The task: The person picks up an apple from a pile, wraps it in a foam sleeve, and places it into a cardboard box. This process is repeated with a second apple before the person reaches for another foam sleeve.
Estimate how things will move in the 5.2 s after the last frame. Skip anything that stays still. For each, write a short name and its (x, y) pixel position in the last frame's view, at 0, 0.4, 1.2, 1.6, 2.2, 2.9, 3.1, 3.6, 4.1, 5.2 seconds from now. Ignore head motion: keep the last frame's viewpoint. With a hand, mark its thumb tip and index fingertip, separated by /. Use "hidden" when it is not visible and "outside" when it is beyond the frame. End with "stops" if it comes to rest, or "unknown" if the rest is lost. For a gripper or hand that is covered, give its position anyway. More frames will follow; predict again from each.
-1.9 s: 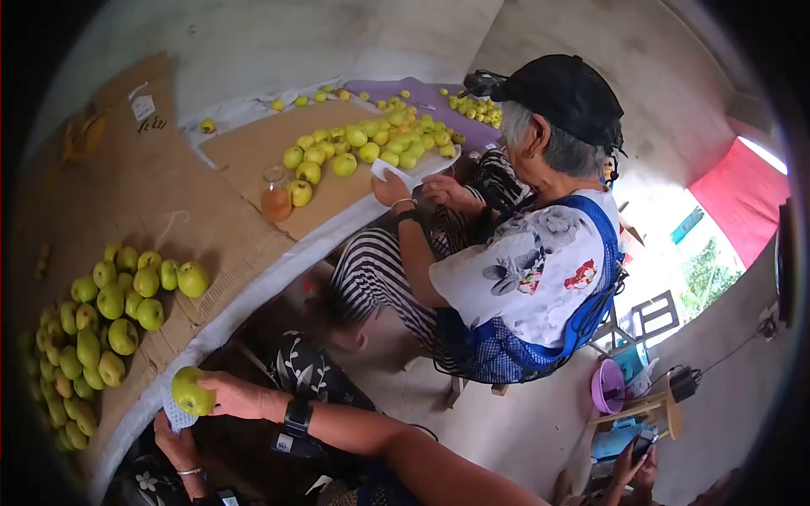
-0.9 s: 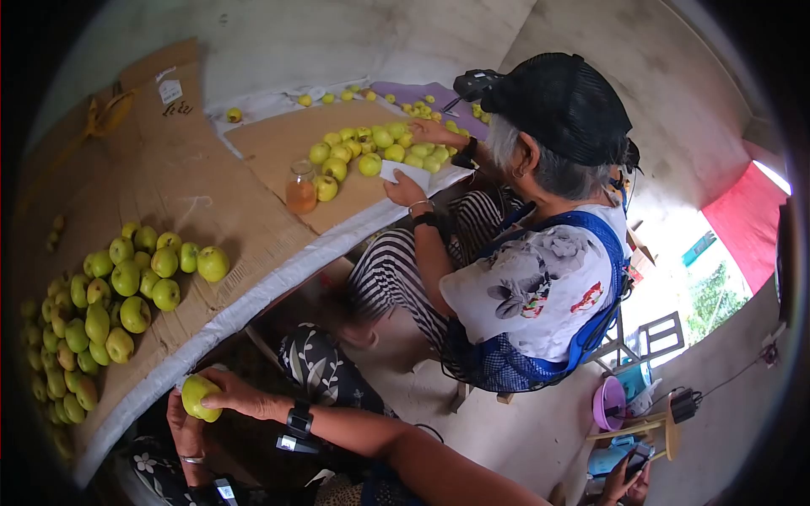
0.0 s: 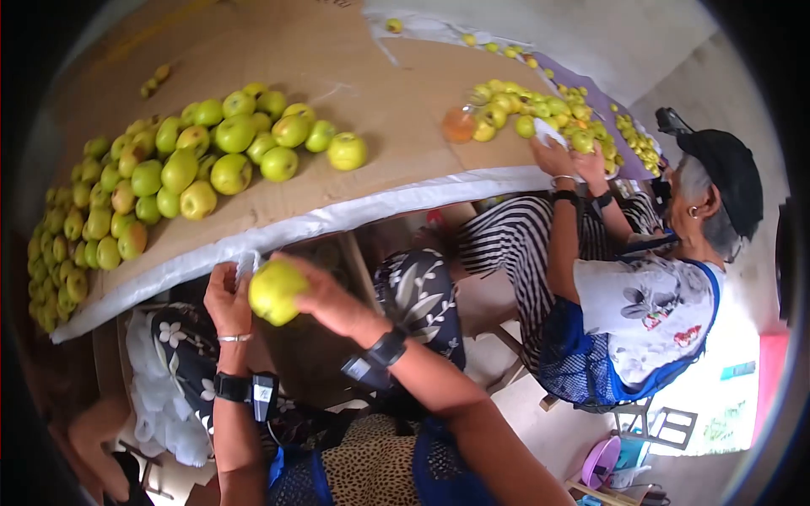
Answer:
yellow-green apple: (278, 292) (276, 282) (294, 269) (290, 269) (274, 278) (265, 269) (260, 265) (276, 267) (276, 265) (254, 295)
white foam net sleeve: (247, 268) (255, 270) (270, 261) (274, 264) (266, 267) (261, 267) (257, 263) (273, 261) (273, 261) (258, 297)
left hand: (242, 276)/(239, 269) (261, 283)/(255, 274) (271, 285)/(266, 280) (287, 284)/(275, 264) (279, 285)/(253, 258) (263, 281)/(248, 262) (260, 282)/(237, 260) (260, 289)/(243, 271) (269, 302)/(269, 289) (220, 277)/(245, 255)
right hand: (289, 295)/(273, 266) (281, 286)/(272, 268) (277, 290)/(296, 244) (290, 281)/(292, 241) (295, 267)/(291, 261) (276, 296)/(270, 291) (279, 301)/(280, 262) (279, 293)/(297, 242) (276, 292)/(286, 246) (285, 279)/(292, 243)

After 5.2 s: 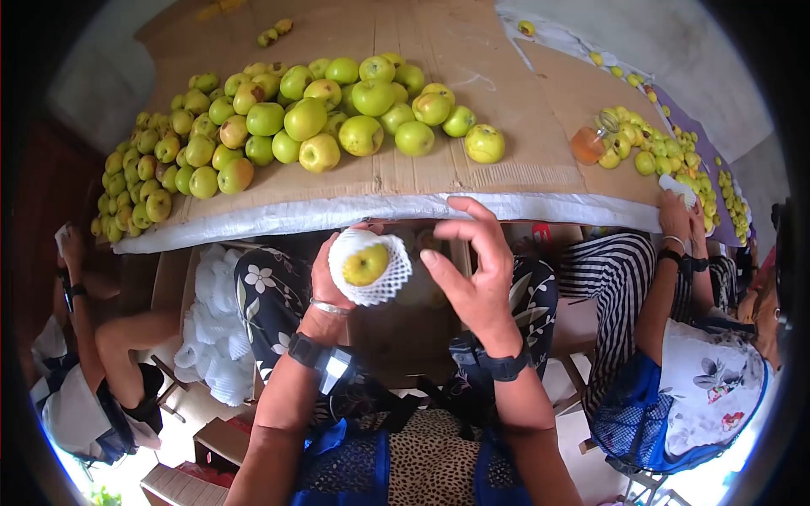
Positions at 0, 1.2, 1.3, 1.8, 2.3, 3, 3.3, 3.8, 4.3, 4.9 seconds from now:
yellow-green apple: (366, 264) (351, 255) (358, 255) (375, 257) (365, 257) (384, 265) (389, 269) (393, 286) (369, 267) (373, 256)
white foam net sleeve: (370, 267) (350, 252) (359, 255) (378, 255) (376, 253) (390, 262) (390, 266) (386, 290) (370, 271) (374, 261)
left hand: (333, 236)/(366, 221) (319, 241)/(348, 223) (322, 243)/(355, 224) (343, 245)/(372, 230) (328, 234)/(359, 227) (368, 242)/(379, 242) (377, 248)/(389, 251) (380, 255)/(396, 262) (337, 239)/(377, 234) (344, 234)/(364, 232)
right hand: (420, 260)/(437, 224) (369, 280)/(372, 262) (373, 274)/(374, 262) (374, 271)/(391, 246) (430, 248)/(427, 244) (400, 272)/(401, 235) (393, 279)/(392, 235) (389, 296)/(381, 253) (407, 255)/(396, 236) (387, 278)/(395, 254)

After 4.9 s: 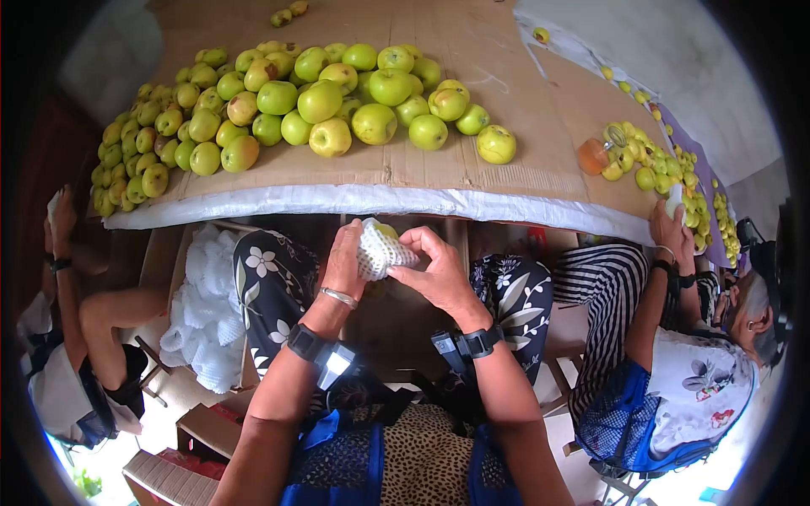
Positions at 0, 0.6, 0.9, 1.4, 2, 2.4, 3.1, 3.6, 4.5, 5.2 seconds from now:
yellow-green apple: (380, 247) (383, 243) (371, 227) (383, 241) (392, 258) (387, 265) (344, 266) (379, 284) (372, 310) (371, 310)
white foam net sleeve: (381, 252) (382, 250) (371, 239) (383, 247) (390, 260) (386, 266) (344, 267) (380, 286) (372, 311) (371, 312)
left hand: (351, 222)/(370, 222) (354, 232)/(380, 221) (331, 230)/(363, 208) (346, 221)/(380, 212) (358, 220)/(399, 221) (361, 234)/(387, 234) (318, 230)/(349, 226) (235, 235)/(253, 210) (263, 267)/(258, 256) (270, 270)/(267, 258)
right hand: (395, 270)/(404, 246) (393, 269)/(392, 249) (396, 264)/(407, 239) (372, 286)/(414, 216) (383, 282)/(405, 224) (374, 289)/(391, 229) (358, 269)/(355, 255) (386, 283)/(386, 283) (369, 311)/(379, 303) (374, 318)/(380, 309)

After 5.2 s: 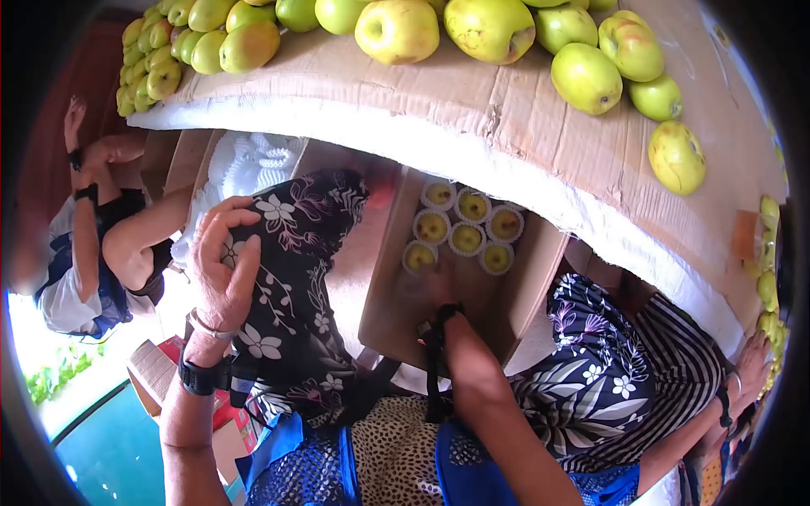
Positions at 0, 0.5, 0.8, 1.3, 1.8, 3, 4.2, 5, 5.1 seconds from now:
white foam net sleeve: hidden hidden hidden hidden hidden hidden (367, 449) (364, 501) (353, 505)
left hand: (250, 244)/(252, 221) (259, 231)/(256, 208) (265, 217)/(261, 194) (376, 263)/(372, 228) (328, 281)/(331, 236) (233, 208)/(218, 193) (352, 419)/(360, 393) (363, 503)/outside (350, 499)/outside
right hand: (421, 264)/(432, 253) (414, 283)/(424, 271) (416, 300)/(425, 292) (397, 323)/(403, 301) (429, 317)/(429, 300) (422, 311)/(421, 295) (400, 481)/(392, 466) (385, 493)/(398, 489) (375, 505)/(383, 501)

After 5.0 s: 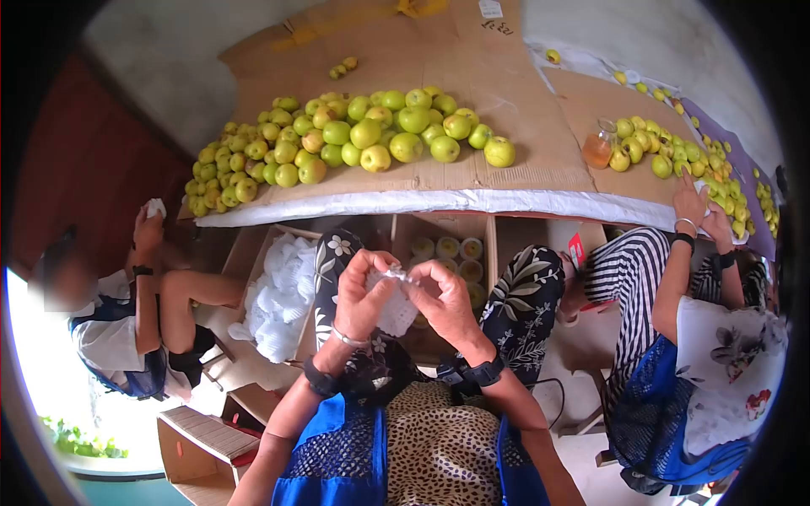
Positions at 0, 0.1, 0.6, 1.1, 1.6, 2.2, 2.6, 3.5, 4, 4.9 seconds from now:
white foam net sleeve: (395, 301) (389, 305) (391, 316) (377, 319) (397, 304) (389, 306) (418, 281) (435, 259) (426, 261) (383, 247)
left hand: (392, 279)/(388, 271) (386, 282)/(379, 272) (386, 299)/(383, 290) (382, 311)/(385, 304) (369, 297)/(368, 290) (381, 291)/(376, 277) (402, 259)/(398, 244) (400, 254)/(405, 251) (397, 253)/(399, 245) (390, 266)/(391, 250)
right hand: (405, 289)/(411, 281) (400, 291)/(404, 283) (397, 294)/(396, 295) (392, 309)/(385, 301) (419, 282)/(417, 262) (403, 296)/(397, 272) (438, 290)/(441, 258) (468, 259)/(487, 232) (450, 267)/(475, 235) (487, 165)/(523, 140)

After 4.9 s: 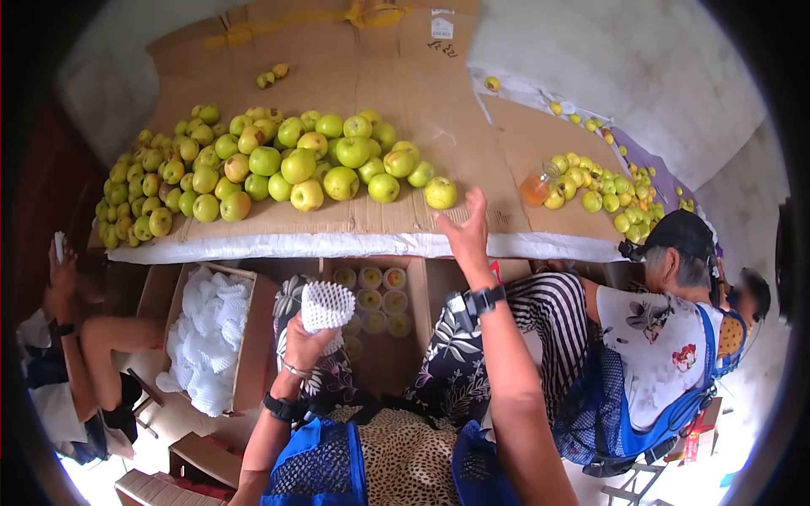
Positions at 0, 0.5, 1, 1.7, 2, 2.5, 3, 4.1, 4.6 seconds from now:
yellow-green apple: (440, 194) (455, 202) (416, 280) (381, 329) (365, 331) (360, 350) (384, 323) (357, 323) (337, 312)
white foam net sleeve: (327, 306) (313, 306) (337, 321) (355, 336) (352, 324) (353, 337) (375, 314) (353, 311) (342, 308)
left hand: (337, 327)/(335, 308) (324, 329)/(317, 301) (340, 342)/(326, 309) (344, 350)/(333, 303) (349, 331)/(347, 327) (347, 336)/(344, 333) (384, 348)/(358, 311) (364, 338)/(342, 307) (342, 324)/(324, 302)
right hand: (436, 216)/(474, 190) (465, 201)/(455, 196) (434, 288)/(417, 263) (385, 347)/(379, 314) (364, 352)/(373, 309) (360, 370)/(363, 324) (371, 339)/(396, 307) (380, 320)/(379, 314) (356, 338)/(364, 311)

